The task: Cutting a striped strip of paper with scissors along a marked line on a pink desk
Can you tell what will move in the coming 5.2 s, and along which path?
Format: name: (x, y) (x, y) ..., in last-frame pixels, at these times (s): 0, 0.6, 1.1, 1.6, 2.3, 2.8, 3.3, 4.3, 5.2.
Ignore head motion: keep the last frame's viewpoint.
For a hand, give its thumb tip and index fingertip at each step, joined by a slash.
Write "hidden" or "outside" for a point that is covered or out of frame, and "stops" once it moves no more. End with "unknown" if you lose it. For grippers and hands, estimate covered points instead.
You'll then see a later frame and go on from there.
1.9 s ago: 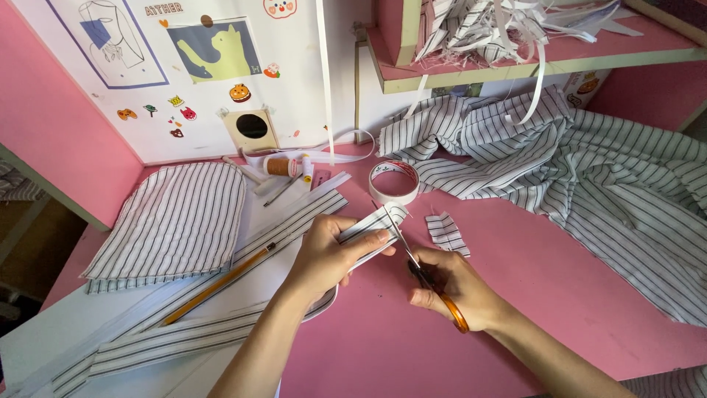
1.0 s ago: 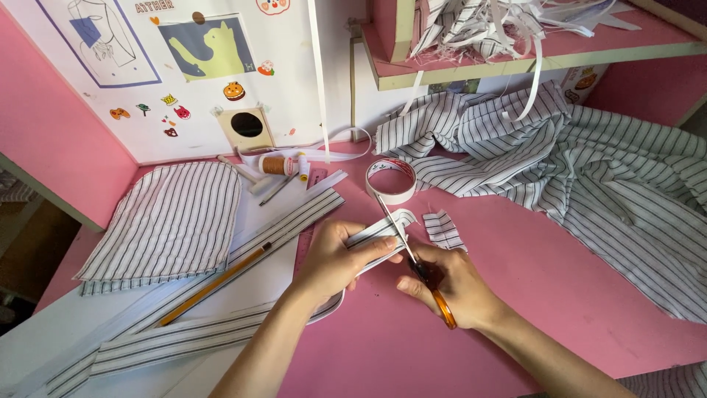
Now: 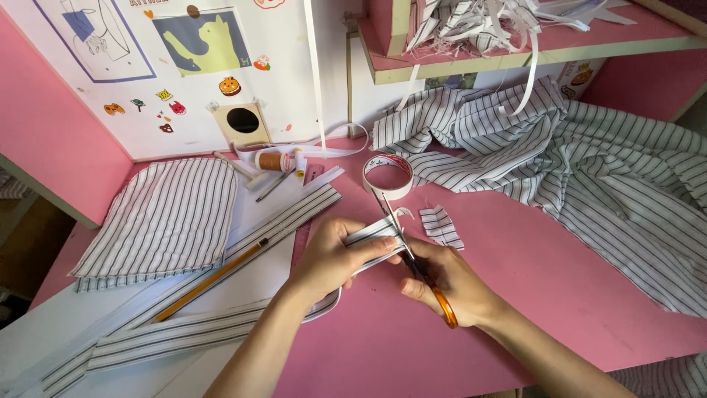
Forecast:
orange-handled scissors: (412, 261) (430, 234) (443, 225) (448, 214) (427, 239) (454, 218) (441, 227) (419, 265) (416, 267)
long striped strip: (243, 320) (246, 320) (252, 310) (255, 320) (242, 321) (269, 252) (259, 330) (246, 335) (243, 340)
curled striped offcut: (402, 213) (400, 200) (466, 204) stops
left hand: (395, 238)/(397, 255) (412, 244)/(392, 262) (404, 248)/(399, 256) (404, 239)/(387, 264) (377, 229)/(373, 243) (431, 273)/(422, 208) (384, 234)/(375, 249) (389, 240)/(371, 251) (391, 242)/(374, 252)
right hand: (402, 284)/(393, 271) (404, 240)/(411, 259) (429, 250)/(417, 223) (418, 240)/(425, 213) (411, 256)/(409, 259) (424, 246)/(422, 213) (423, 238)/(418, 236) (400, 301)/(386, 255) (394, 297)/(399, 276)

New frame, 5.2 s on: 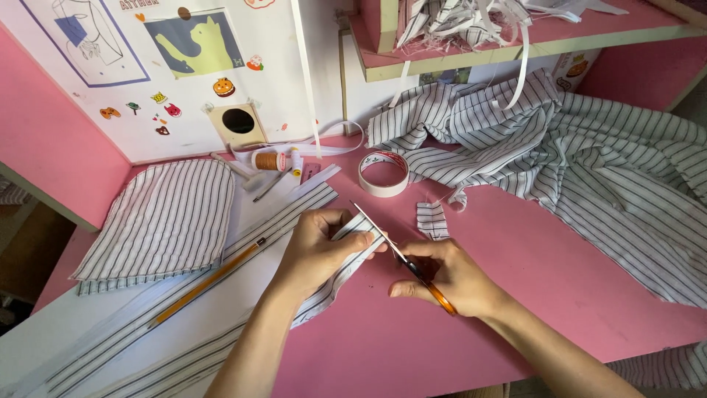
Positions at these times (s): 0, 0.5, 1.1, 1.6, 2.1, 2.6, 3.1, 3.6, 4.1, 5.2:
orange-handled scissors: (408, 262) (403, 257) (401, 261) (401, 264) (399, 261) (421, 227) (400, 242) (437, 241) (493, 231) (540, 198)
long striped strip: (237, 337) (233, 340) (232, 341) (227, 343) (225, 345) (234, 347) stops
flat striped offcut: (432, 220) (432, 220) (432, 220) (432, 220) (432, 220) (432, 220) (432, 220) (432, 220) (432, 220) (467, 242)
left hand: (381, 237)/(364, 247) (383, 235)/(361, 244) (378, 237)/(357, 243) (376, 237)/(360, 243) (376, 236)/(359, 243) (371, 244)/(356, 213) (392, 226)/(386, 232) (407, 231)/(403, 232) (427, 220)/(426, 215) (432, 229)/(434, 223)
right hand: (387, 291)/(391, 271) (388, 289)/(383, 276) (385, 292)/(388, 275) (386, 292)/(397, 277) (384, 290)/(391, 268) (397, 250)/(424, 214) (423, 260)/(413, 225) (454, 260)/(444, 226) (491, 260)/(501, 210) (520, 237)/(551, 199)

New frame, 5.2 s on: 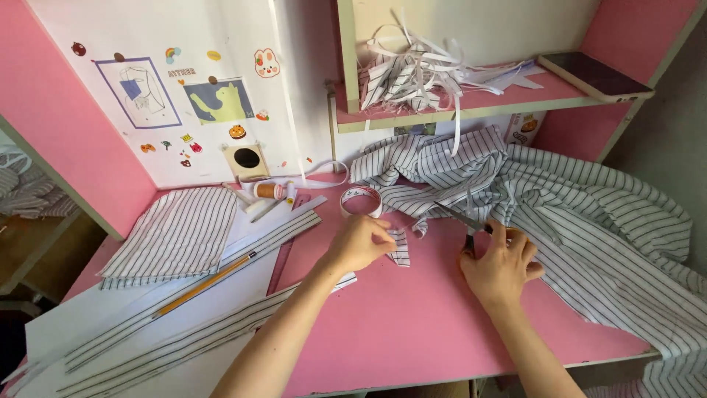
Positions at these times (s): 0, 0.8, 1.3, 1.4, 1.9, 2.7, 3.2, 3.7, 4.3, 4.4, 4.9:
long striped strip: (221, 328) (221, 328) (221, 328) (221, 328) (209, 350) (266, 356) (273, 352) (283, 356) (281, 349) (283, 345) (306, 339)
flat striped offcut: (399, 249) (465, 210) hidden hidden hidden hidden hidden hidden hidden hidden hidden
curled striped offcut: (420, 227) (471, 207) hidden hidden hidden hidden hidden hidden hidden hidden hidden
left hand: (391, 247)/(394, 243) (460, 211)/(458, 212) (412, 104)/(420, 105) (369, 181)/(352, 178) (308, 327)/(298, 304) (329, 278)/(338, 252) (414, 375)/(405, 323) (245, 390)/(240, 336) (158, 380)/(153, 344) (164, 375)/(157, 355) (158, 374)/(137, 395)
right hand: (467, 259)/(491, 227) (468, 249)/(496, 220) (462, 242)/(492, 221) (458, 245)/(497, 222) (458, 254)/(478, 244) outside/(351, 334) (388, 378)/(408, 317) (380, 386)/(402, 316) (402, 354)/(410, 301) (414, 339)/(414, 293) (445, 306)/(442, 302)

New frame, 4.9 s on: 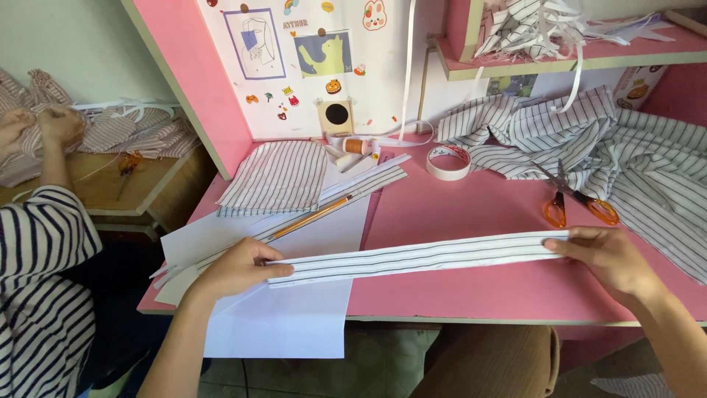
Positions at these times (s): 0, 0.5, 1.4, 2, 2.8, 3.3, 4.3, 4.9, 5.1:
long striped strip: (420, 258) (436, 252) (436, 253) (443, 250) (427, 251) (432, 249) (434, 245) (424, 232) (424, 232)
left hand: (293, 271)/(278, 284) (274, 245)/(273, 238) (364, 144)/(365, 145) outside (480, 36)/(453, 71) (518, 1)/outside (390, 96)/(388, 92) (381, 105)/(371, 94) (373, 109)/(366, 98)
right hand: (550, 247)/(546, 244) (560, 236)/(564, 221) (574, 234)/(569, 228) (563, 227)/(562, 223) (567, 237)/(564, 230) (569, 231)/(565, 227) (576, 226)/(574, 216) (413, 116)/(413, 110) (434, 111)/(432, 109)

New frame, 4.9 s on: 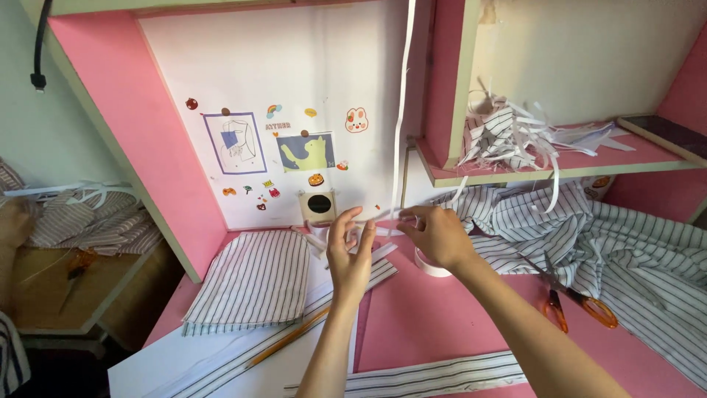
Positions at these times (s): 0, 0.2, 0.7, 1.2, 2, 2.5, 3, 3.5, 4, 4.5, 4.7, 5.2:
long striped strip: (282, 333) (282, 333) (282, 333) (282, 333) (282, 333) (282, 333) (268, 350) (264, 353) (315, 349) (542, 380) (547, 379) (478, 394)
left hand: (372, 223)/(360, 210) (364, 228)/(356, 215) (390, 236)/(378, 220) (420, 243)/(389, 219) (392, 237)/(372, 219) (358, 229)/(345, 221) (364, 308)/(351, 284) (358, 315)/(341, 301) (349, 252)/(372, 239) (611, 392)/(626, 345) outside/(540, 336) outside
right hand: (404, 227)/(402, 219) (426, 223)/(423, 219) (466, 267)/(467, 262) (437, 256)/(430, 241) (556, 85)/(506, 55) (625, 99)/(576, 93) (475, 388)/(467, 352) outside/(467, 361) outside/(466, 364) (616, 350)/(581, 302) (672, 321)/(638, 322) (606, 368)/(598, 354)

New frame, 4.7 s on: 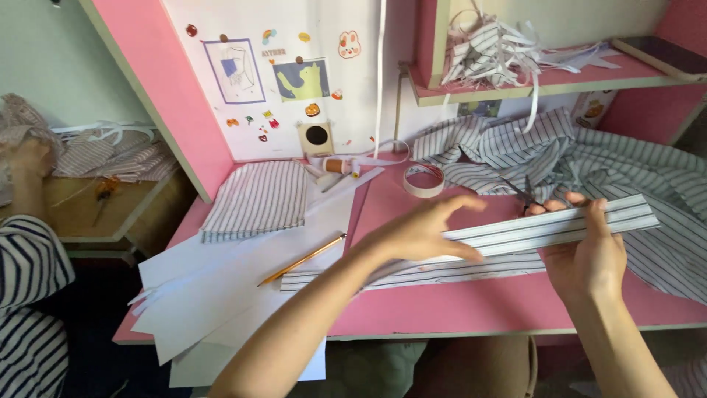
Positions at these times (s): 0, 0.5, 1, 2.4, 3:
long striped strip: (486, 241) (441, 273) (419, 285) stops
left hand: (480, 260)/(485, 210) (322, 290)/(315, 295) (308, 290)/(302, 263) (323, 289)/(325, 290) (324, 303)/(323, 304)
right hand: (600, 198)/(571, 200) (552, 254)/(549, 246) (538, 255)/(535, 243) (450, 292)/(442, 271) (453, 291)/(446, 265)

